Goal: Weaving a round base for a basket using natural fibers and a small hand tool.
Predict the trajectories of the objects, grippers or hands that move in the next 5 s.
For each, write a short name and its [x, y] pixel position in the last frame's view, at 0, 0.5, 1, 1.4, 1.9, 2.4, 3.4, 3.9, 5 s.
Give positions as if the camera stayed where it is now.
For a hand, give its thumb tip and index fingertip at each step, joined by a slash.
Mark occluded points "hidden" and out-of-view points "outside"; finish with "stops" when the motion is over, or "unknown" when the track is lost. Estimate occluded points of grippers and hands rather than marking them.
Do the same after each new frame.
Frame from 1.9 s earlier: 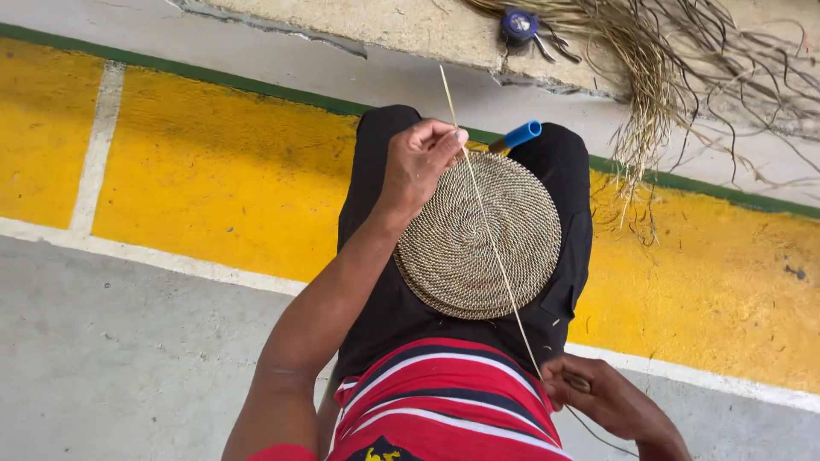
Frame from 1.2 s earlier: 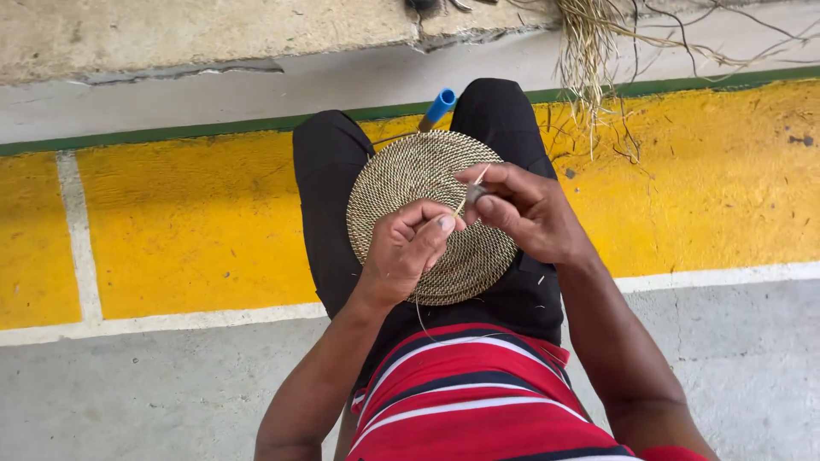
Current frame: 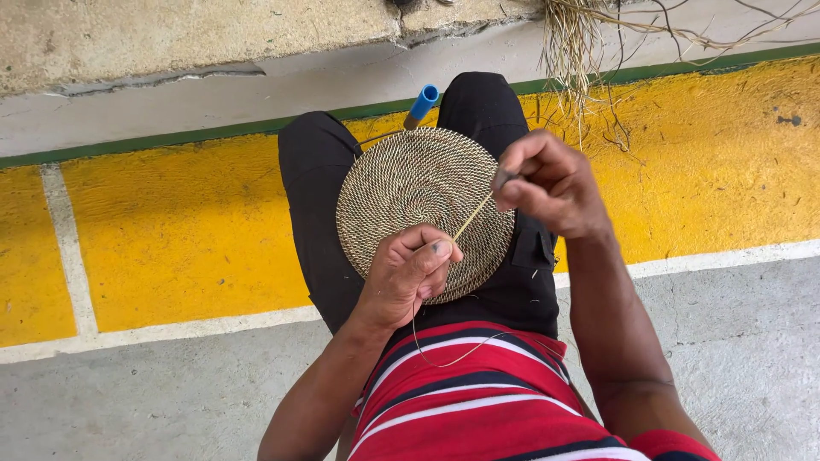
long pale fiber strand: [454, 241] [411, 315] [411, 327] [409, 314] [435, 307] [435, 306] [380, 307] [393, 342] hidden
small wooden-handled knife: [507, 183] [471, 227] [494, 227] [518, 173] [479, 191] [482, 189] [552, 100] hidden outside
blue-handled awl: [420, 106] [420, 106] [420, 106] [420, 106] [420, 106] [420, 106] [420, 106] [420, 106] [451, 149]
left hand: [442, 245]/[453, 257] [440, 239]/[442, 243] [447, 256]/[451, 258] [430, 242]/[435, 242] [439, 239]/[436, 227] [439, 242]/[436, 229] [390, 240]/[399, 241] [411, 263]/[420, 255] [406, 122]/[402, 130]
right hand: [504, 192]/[507, 171] [465, 225]/[456, 222] [481, 227]/[475, 222] [511, 182]/[502, 154] [469, 204]/[463, 183] [477, 204]/[469, 188] [543, 68]/[539, 67] unknown

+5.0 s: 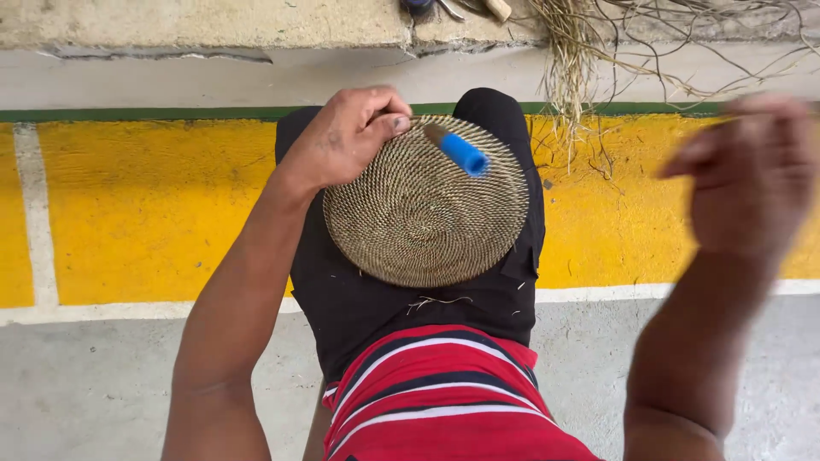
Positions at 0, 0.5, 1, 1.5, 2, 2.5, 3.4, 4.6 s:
round woven basket base: [425, 202] [397, 179] [427, 159] [400, 168] [404, 169] [401, 184] [401, 170] [398, 162]
long pale fiber strand: hidden [475, 115] [408, 160] [585, 212] [521, 236] [507, 225] [537, 199] hidden
blue-handled awl: [455, 149] [489, 222] [459, 305] [456, 292] stops
left hand: [410, 120]/[404, 127] [452, 145]/[447, 133] [441, 101]/[422, 101] [431, 121]/[428, 117] [436, 137]/[429, 133] [439, 173]/[417, 162] [436, 154]/[434, 142] [437, 135]/[437, 131]
right hand: [741, 129]/[721, 128] [497, 184]/[492, 180] [465, 294]/[463, 284] [472, 154]/[486, 152] [451, 157]/[462, 148] [465, 162]/[460, 152] [509, 7]/[487, 30] unknown

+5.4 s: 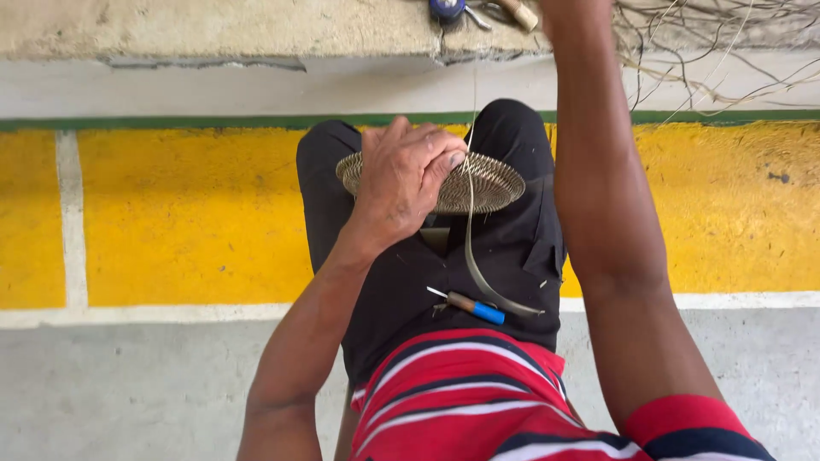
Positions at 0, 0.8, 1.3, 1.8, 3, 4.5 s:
long pale fiber strand: [470, 205] [478, 258] [552, 202] [641, 134] [535, 103] [491, 143]
left hand: [461, 163]/[461, 159] [460, 149]/[446, 151] [462, 159]/[457, 153] [451, 139]/[451, 128] [435, 108]/[438, 128] [453, 150]/[449, 138]
right hand: outside/[487, 12] [445, 31]/[462, 58] unknown

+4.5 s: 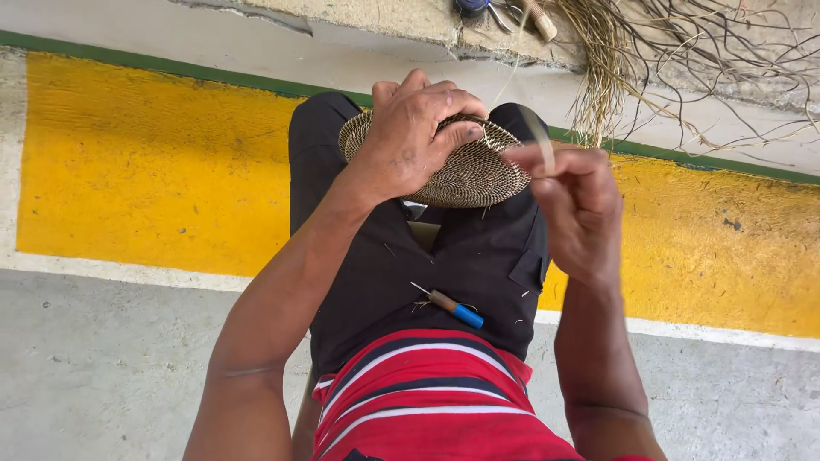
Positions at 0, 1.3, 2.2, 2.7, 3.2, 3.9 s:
long pale fiber strand: [536, 128] [575, 81] [532, 114] [471, 219] [473, 257] [478, 343]
left hand: [485, 130]/[481, 116] [468, 157]/[486, 119] [450, 165]/[499, 134] [458, 165]/[495, 146] [470, 140]/[498, 119] [464, 135]/[470, 119]
right hand: [547, 176]/[547, 169] [484, 150]/[499, 143] [513, 21]/[503, 42] [470, 88]/[479, 107] unknown

